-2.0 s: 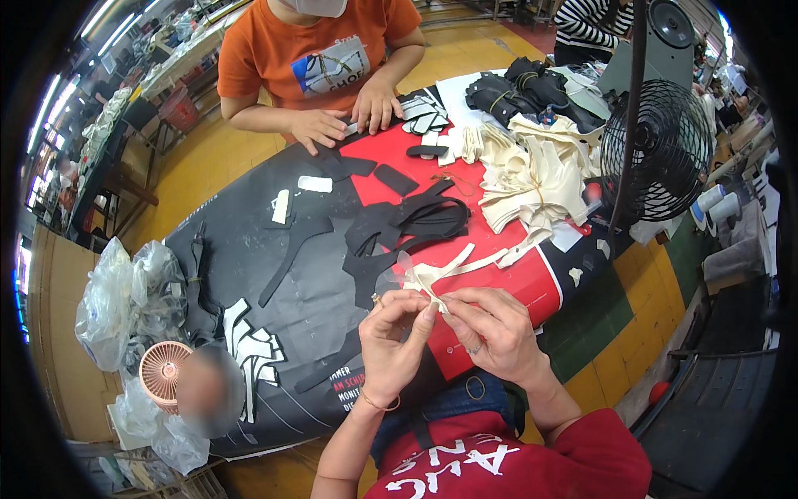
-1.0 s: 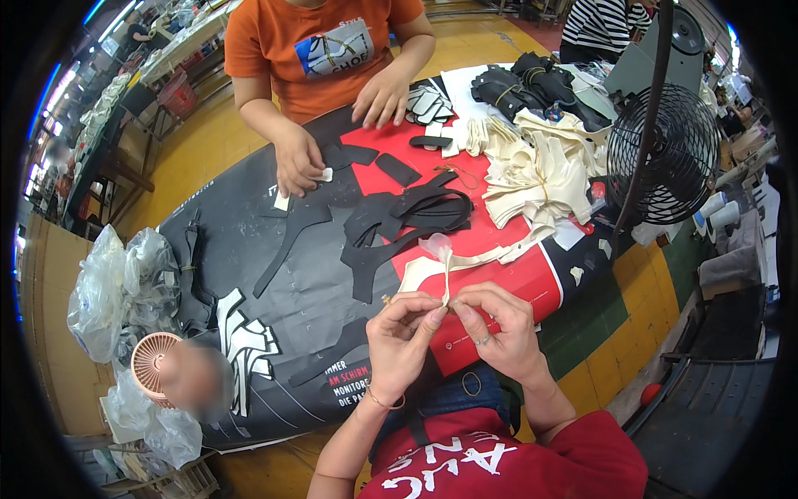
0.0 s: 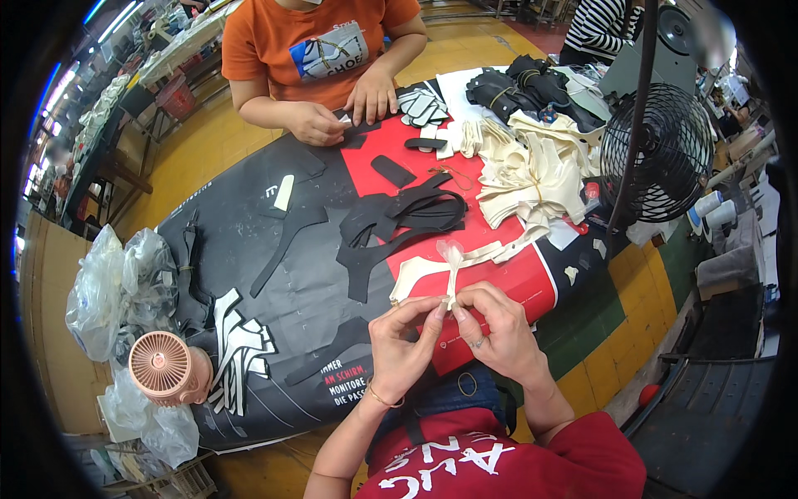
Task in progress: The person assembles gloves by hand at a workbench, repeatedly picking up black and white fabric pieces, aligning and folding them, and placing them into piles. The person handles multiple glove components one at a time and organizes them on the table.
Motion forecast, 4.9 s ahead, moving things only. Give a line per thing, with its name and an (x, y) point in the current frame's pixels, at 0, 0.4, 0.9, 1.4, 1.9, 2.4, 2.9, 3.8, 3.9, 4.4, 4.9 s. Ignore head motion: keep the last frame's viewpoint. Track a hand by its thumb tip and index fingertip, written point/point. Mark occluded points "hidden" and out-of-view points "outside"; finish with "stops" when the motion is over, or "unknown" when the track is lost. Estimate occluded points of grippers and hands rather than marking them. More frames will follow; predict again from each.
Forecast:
white curved fabric piece: (451, 284) (397, 291) (263, 363) (348, 380) (405, 380) (364, 386) (361, 334) (364, 333) stops
translucent backing strip: (454, 274) (455, 276) (527, 224) (521, 228) stops
left hand: (443, 312)/(442, 301) (371, 300)/(380, 296) (243, 379)/(257, 364) (296, 385)/(315, 383) (419, 403)/(414, 393) (369, 409)/(371, 392) (347, 346)/(343, 341) (350, 348)/(348, 337) (350, 348)/(348, 336) (353, 347)/(351, 330) (354, 344)/(353, 329)
right hand: (453, 311)/(458, 302) (492, 288)/(497, 282) (542, 234)/(560, 207) (448, 310)/(441, 292) (426, 401)/(419, 352) (387, 385)/(374, 360) (381, 335)/(377, 327) (382, 335)/(382, 312) (381, 335)/(382, 310) (384, 332)/(393, 309) (387, 334)/(399, 321)

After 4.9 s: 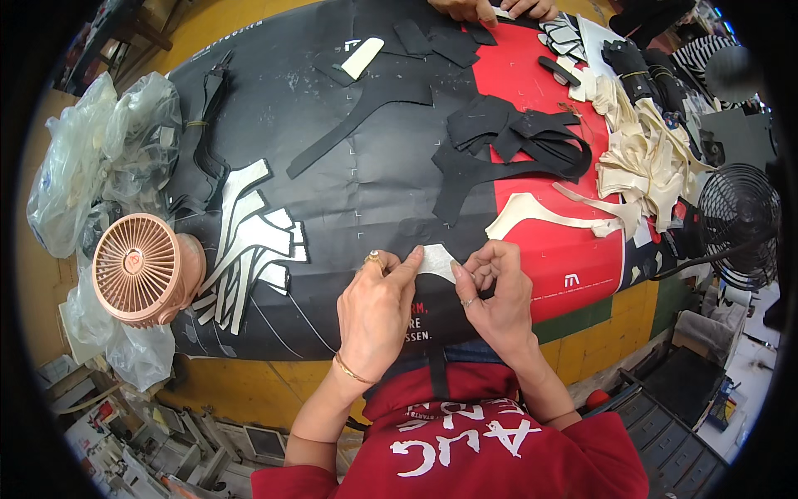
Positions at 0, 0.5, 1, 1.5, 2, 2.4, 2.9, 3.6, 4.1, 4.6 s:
white curved fabric piece: (435, 259) (434, 258) (440, 258) (439, 257) (449, 259) (449, 259) (450, 259) (429, 267) (399, 284) (276, 241)
black curved fabric piece: (433, 249) (433, 249) (433, 249) (433, 249) (433, 249) (433, 249) (433, 249) (432, 264) (400, 281) (274, 238)
white curved fabric piece: (522, 206) (522, 206) (522, 206) (522, 206) (522, 206) (522, 206) (522, 206) (522, 206) (522, 206) (501, 204)
left hand: (413, 271)/(416, 251) (413, 270)/(415, 251) (377, 286)/(373, 280) (380, 288)/(375, 281) (355, 304)/(350, 293) (346, 301)/(335, 293) (346, 302)/(334, 292) (413, 294)/(394, 262) (372, 298)/(363, 278) (381, 279)/(371, 247)
right hand: (455, 268)/(477, 258) (427, 305)/(441, 256) (423, 321)/(428, 264) (417, 321)/(417, 268) (390, 339)/(394, 281) (391, 339)/(395, 281) (390, 338)/(398, 279) (436, 316)/(425, 288) (542, 226)/(550, 207) (498, 221)/(514, 195)

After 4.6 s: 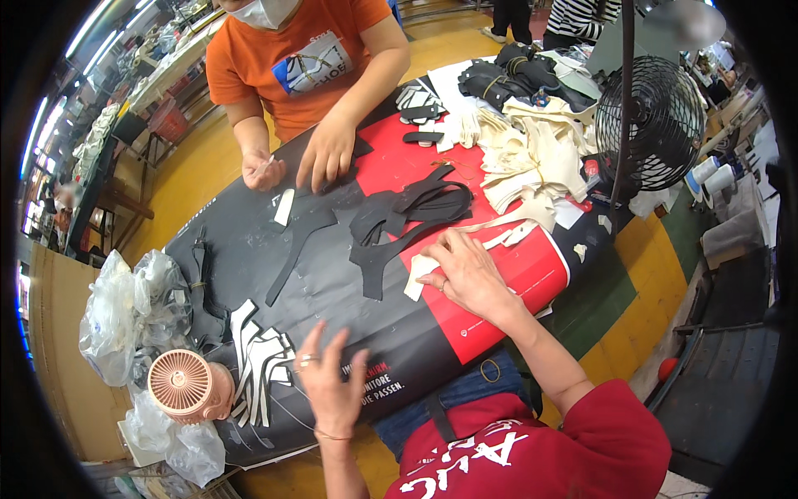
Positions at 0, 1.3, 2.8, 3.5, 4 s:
white curved fabric piece: (423, 266) (471, 276) (475, 287) (445, 291) (331, 240)
cream curved fabric piece: (423, 266) (474, 274) (483, 282) (481, 288) (598, 231)
left hand: (356, 356)/(337, 336) (450, 317)/(467, 298) (463, 315)/(464, 301) (433, 307)/(437, 302) (325, 259)/(341, 259)
right hand: (428, 279)/(431, 254) (475, 268)/(476, 262) (488, 303)/(487, 295) (489, 299)/(485, 296) (604, 240)/(588, 235)

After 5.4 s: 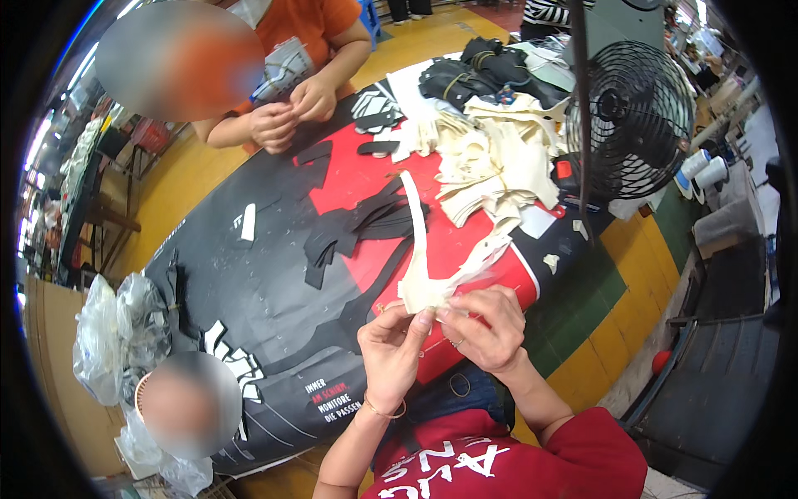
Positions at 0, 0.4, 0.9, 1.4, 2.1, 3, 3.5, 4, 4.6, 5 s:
white curved fabric piece: (418, 289) (383, 279) (427, 299) (428, 299) (428, 300) (427, 300) (421, 303) (424, 303) (427, 302) (414, 310)
cream curved fabric piece: (468, 272) (442, 288) stops
left hand: (429, 314)/(429, 306) (387, 301)/(386, 293) (410, 326)/(413, 299) (417, 328)/(419, 302) (423, 329)/(419, 312) (415, 325)/(416, 313) (402, 323)/(404, 315) (416, 333)/(414, 318) (422, 333)/(417, 318) (389, 324)/(394, 317)
right hand: (443, 319)/(444, 309) (515, 238)/(534, 204) (424, 322)/(426, 312) (434, 323)/(435, 314) (435, 326)/(438, 317) (431, 328)/(430, 318) (441, 328)/(445, 325) (431, 328)/(433, 318) (434, 326)/(434, 318) (451, 316)/(454, 309)

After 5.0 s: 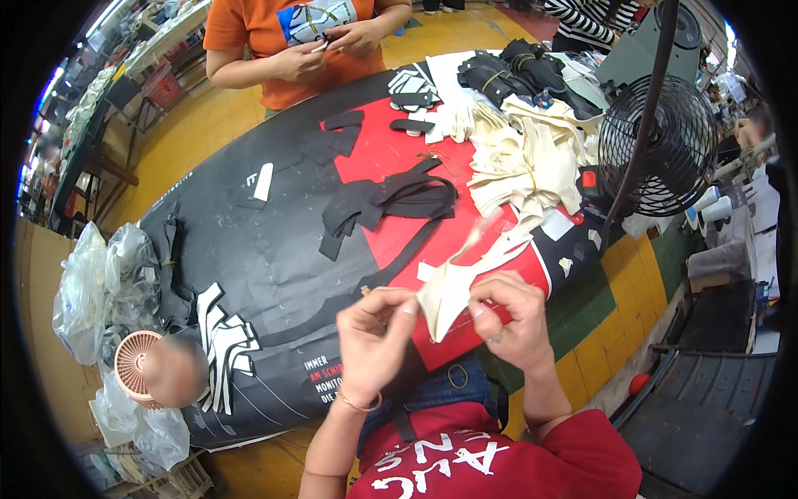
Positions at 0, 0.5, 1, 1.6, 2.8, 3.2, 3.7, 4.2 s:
white curved fabric piece: (436, 293) (245, 300) (356, 323) (377, 317) (374, 311) (371, 321) (372, 322) (364, 326)
left hand: (408, 305)/(414, 298) (230, 329)/(242, 317) (344, 334)/(341, 323) (366, 330)/(362, 317) (364, 323)/(362, 310) (356, 322)/(363, 312) (358, 318)/(367, 313) (339, 318)/(352, 319)
right hand: (473, 303)/(476, 297) (541, 210)/(552, 199) (368, 347)/(368, 331) (378, 336)/(381, 324) (375, 329)/(377, 318) (379, 330)/(389, 324) (383, 337)/(387, 328) (359, 329)/(370, 324)

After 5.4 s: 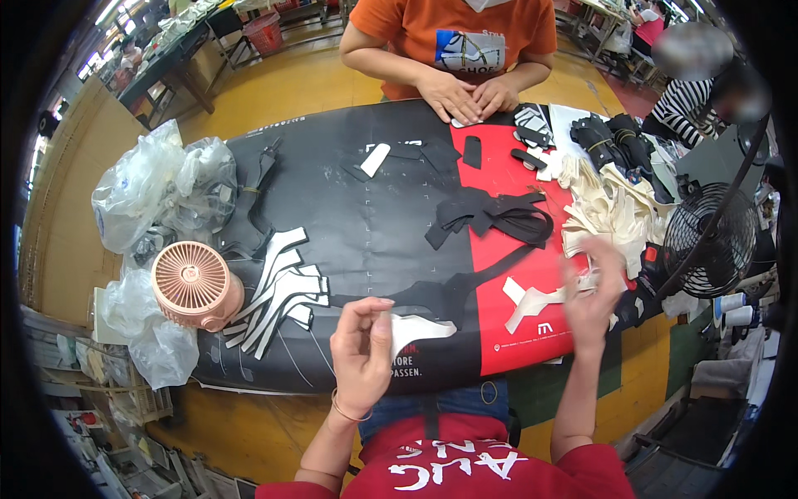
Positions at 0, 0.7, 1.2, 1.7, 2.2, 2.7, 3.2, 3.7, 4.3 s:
white curved fabric piece: (410, 329) (430, 362) (433, 367) (502, 328) (437, 379) (428, 329) (421, 317) stops
black curved fabric piece: (426, 294) (426, 294) (426, 294) (420, 326) (424, 313) stops
black curved fabric piece: (460, 287) (460, 287) (460, 287) (483, 255) (456, 248) stops
left hand: (383, 317)/(385, 302) (415, 357)/(406, 345) (387, 355)/(387, 307) (425, 376)/(411, 332) (448, 393)/(441, 347) (411, 345)/(404, 328) (402, 327)/(398, 323) (403, 325)/(400, 322) (405, 331)/(413, 313)
right hand: (565, 269)/(575, 254) (442, 345)/(444, 329) (454, 388)/(455, 356) (495, 322)/(496, 257) (457, 379)/(454, 368) (438, 331)/(448, 313) (431, 322)/(449, 308) (431, 322)/(451, 305) (451, 325)/(469, 302)

